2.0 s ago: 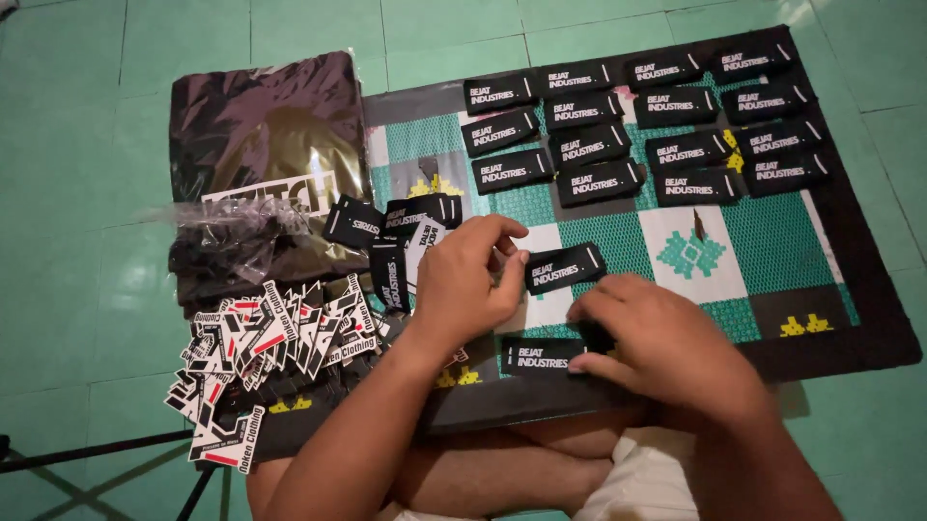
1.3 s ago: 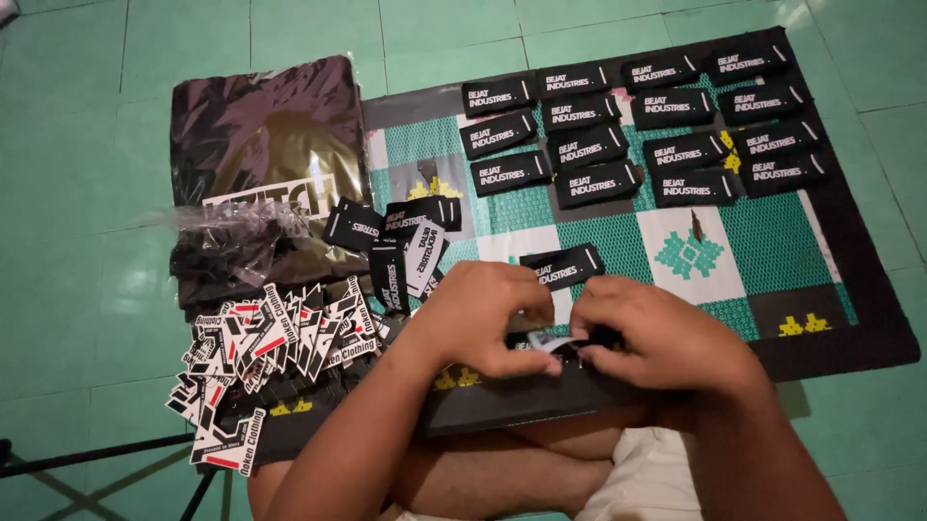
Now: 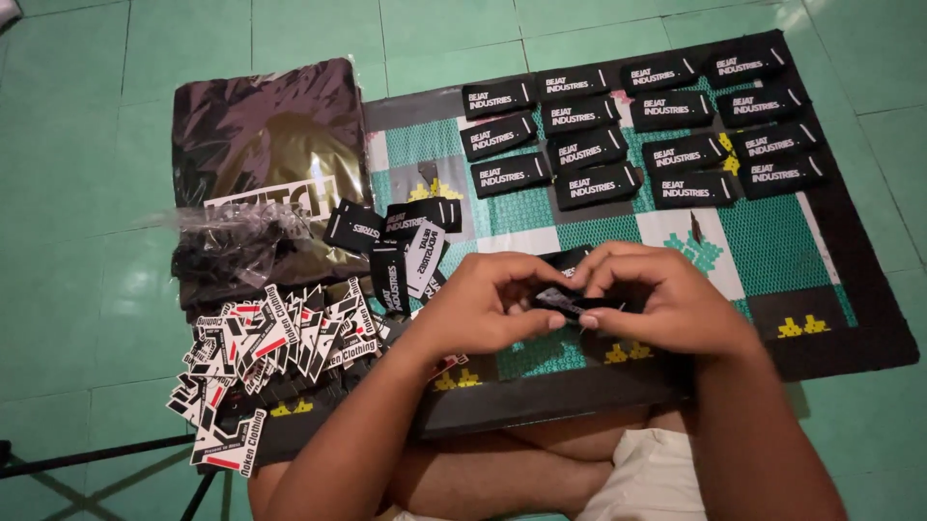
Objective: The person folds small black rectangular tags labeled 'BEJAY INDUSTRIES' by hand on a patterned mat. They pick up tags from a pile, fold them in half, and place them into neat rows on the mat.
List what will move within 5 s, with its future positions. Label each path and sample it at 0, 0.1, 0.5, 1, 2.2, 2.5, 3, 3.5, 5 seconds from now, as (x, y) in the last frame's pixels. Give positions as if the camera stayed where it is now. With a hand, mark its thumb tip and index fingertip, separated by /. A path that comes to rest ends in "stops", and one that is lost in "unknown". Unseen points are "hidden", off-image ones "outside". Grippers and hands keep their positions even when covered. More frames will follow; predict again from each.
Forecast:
black Bejat Industries tag: (568, 302) (568, 303) (564, 312) (546, 358) (556, 328) (548, 294) (563, 245) (558, 256) (534, 258)
black Bejat Industries tag: (566, 260) (566, 260) (566, 268) (563, 270) (591, 251) (619, 215) (576, 269) (570, 270) (580, 241)
left hand: (557, 321)/(568, 289) (562, 315)/(569, 293) (544, 309)/(547, 300) (542, 351)/(540, 340) (541, 321)/(550, 310) (540, 293)/(551, 283) (540, 277)/(545, 254) (556, 276)/(554, 265) (556, 279)/(546, 222)
right hand: (581, 319)/(593, 311) (578, 321)/(588, 312) (603, 256)/(608, 246) (610, 276)/(595, 262) (632, 238)/(624, 234) (652, 232)/(656, 225) (600, 289)/(595, 253) (580, 274)/(584, 261) (584, 257)/(587, 245)

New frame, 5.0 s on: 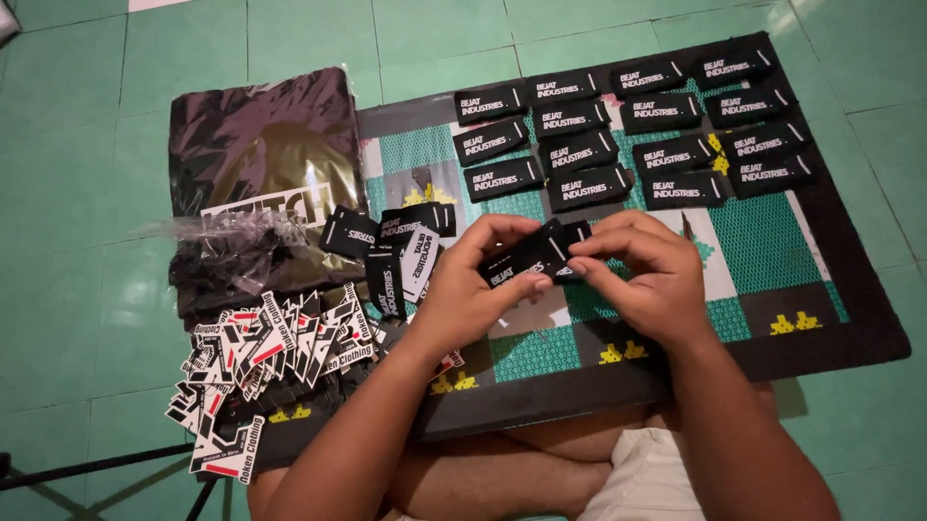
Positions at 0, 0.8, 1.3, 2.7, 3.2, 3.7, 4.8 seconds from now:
black Bejat Industries tag: (568, 242) (569, 247) (577, 244) (577, 242) (577, 241) (577, 240) (555, 276)
left hand: (547, 280)/(536, 224) (544, 268)/(544, 235) (558, 289)/(544, 227) (549, 272)/(548, 237) (549, 275)/(544, 233) (546, 269)/(548, 238) (528, 247)/(523, 229)
right hand: (574, 258)/(576, 246) (574, 261)/(579, 259) (584, 250)/(589, 252) (585, 248)/(587, 249) (586, 248)/(587, 250) (585, 248)/(586, 248) (576, 277)/(587, 262)

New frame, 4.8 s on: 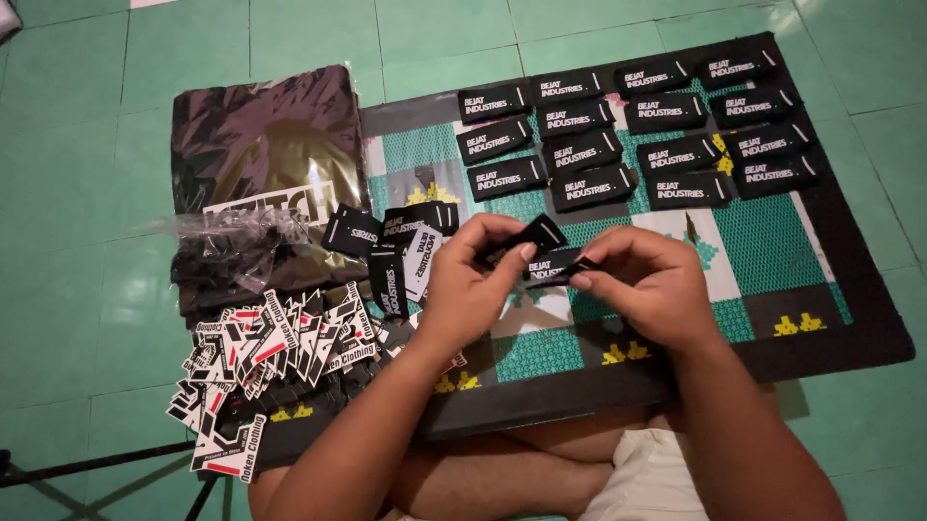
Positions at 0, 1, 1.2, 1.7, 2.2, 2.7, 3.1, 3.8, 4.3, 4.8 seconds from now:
black Bejat Industries tag: (524, 242) (538, 258) (544, 257) (569, 250) (573, 241) (577, 243) (576, 244) (574, 247) (572, 254) (567, 263)
left hand: (532, 246)/(527, 227) (550, 264)/(553, 248) (544, 264)/(546, 243) (532, 251)/(544, 234) (555, 264)/(540, 232) (544, 257)/(540, 237) (538, 248)/(543, 239) (540, 249)/(543, 238) (540, 252)/(545, 239) (532, 245)/(540, 234)
right hand: (580, 276)/(591, 261) (570, 271)/(574, 258) (578, 265)/(585, 255) (599, 246)/(607, 242) (610, 236)/(615, 235) (611, 235)/(616, 236) (609, 241)/(611, 243) (604, 246)/(620, 220) (606, 240)/(609, 214) (606, 247)/(606, 233)

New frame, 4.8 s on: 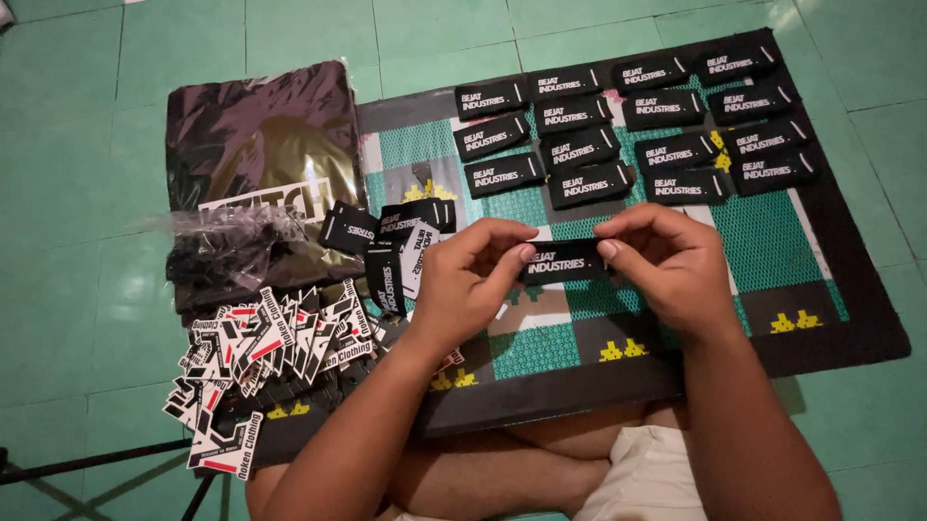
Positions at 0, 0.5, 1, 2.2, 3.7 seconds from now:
left hand: (529, 243)/(537, 231) (529, 243)/(543, 236) (526, 242)/(538, 234) (527, 292)/(534, 241) (530, 287)/(524, 268)
right hand: (603, 245)/(603, 230) (562, 288)/(580, 262) (562, 281)/(579, 269) (587, 285)/(592, 263) (587, 281)/(582, 265)

